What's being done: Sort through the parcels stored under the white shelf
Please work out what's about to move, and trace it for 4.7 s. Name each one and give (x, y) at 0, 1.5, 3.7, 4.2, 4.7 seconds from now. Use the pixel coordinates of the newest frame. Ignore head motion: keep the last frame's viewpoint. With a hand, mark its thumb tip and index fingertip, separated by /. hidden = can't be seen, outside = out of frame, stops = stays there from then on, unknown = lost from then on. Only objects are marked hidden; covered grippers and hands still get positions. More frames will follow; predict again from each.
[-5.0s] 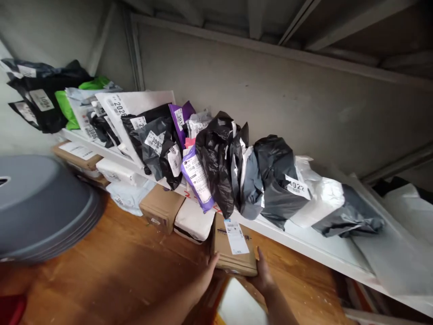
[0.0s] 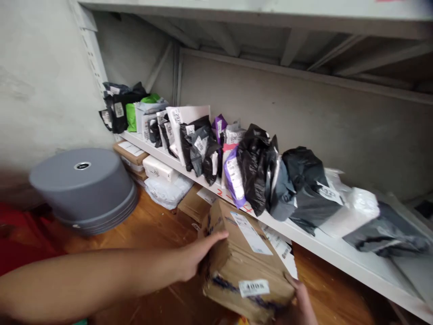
brown cardboard box with dark printed tape, label 4005: (245, 262) (212, 212) stops
long white wrapped box: (160, 169) (155, 176) (125, 195) (120, 195) (142, 175)
left hand: (228, 232)/(218, 232) (155, 198)/(153, 179) (130, 232)/(91, 213) (121, 227)/(78, 215) (156, 196)/(120, 183)

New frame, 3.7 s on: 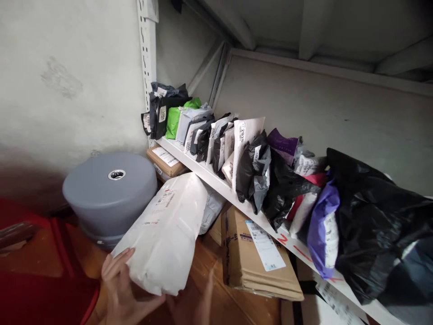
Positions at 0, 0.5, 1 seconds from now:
long white wrapped box: (166, 230) (157, 225) (180, 197)
left hand: (162, 275)/(125, 257) (154, 268)/(105, 243) (190, 220)/(151, 199)

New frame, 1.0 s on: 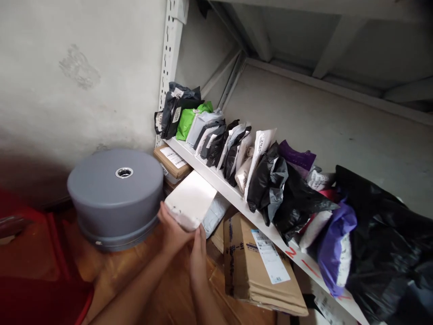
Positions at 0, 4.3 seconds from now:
brown cardboard box with dark printed tape, label 4005: (260, 266) (217, 207)
long white wrapped box: (191, 200) (190, 183)
left hand: (196, 225)/(158, 200) (202, 213)/(182, 203)
right hand: (197, 227)/(197, 220) (210, 221)/(221, 215)

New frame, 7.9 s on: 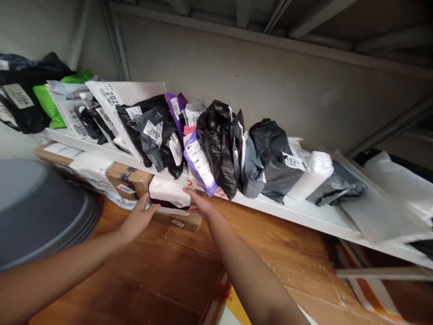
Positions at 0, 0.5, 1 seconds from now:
left hand: (164, 198)/(161, 190) (158, 309)/(169, 268) (196, 214)/(196, 201)
right hand: (184, 189)/(187, 189) (304, 284)/(317, 277) unknown

